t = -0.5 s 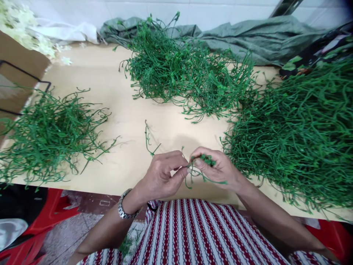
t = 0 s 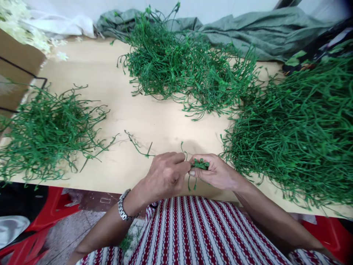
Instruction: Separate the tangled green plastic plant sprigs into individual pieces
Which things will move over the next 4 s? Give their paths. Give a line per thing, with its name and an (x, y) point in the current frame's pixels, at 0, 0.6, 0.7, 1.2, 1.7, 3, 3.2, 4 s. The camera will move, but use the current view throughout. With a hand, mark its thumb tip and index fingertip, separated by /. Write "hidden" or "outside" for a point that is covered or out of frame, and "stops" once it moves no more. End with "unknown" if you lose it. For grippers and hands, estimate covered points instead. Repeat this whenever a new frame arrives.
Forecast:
small bunch of green plastic sprigs: (200, 165) (205, 167) (207, 167) (200, 151) (198, 159) (196, 161) (196, 161) (204, 170)
left hand: (180, 167)/(183, 178) (192, 174)/(194, 178) (184, 167)/(186, 171) (186, 155)/(183, 161) (182, 150)/(180, 160) (179, 163)/(178, 167) (181, 162)/(181, 165) (181, 168)/(181, 173)
right hand: (187, 173)/(192, 174) (195, 174)/(196, 177) (200, 175)/(199, 179) (189, 152)/(185, 152) (185, 161)/(180, 161) (191, 163)/(183, 162) (194, 164)/(183, 160) (203, 173)/(194, 175)

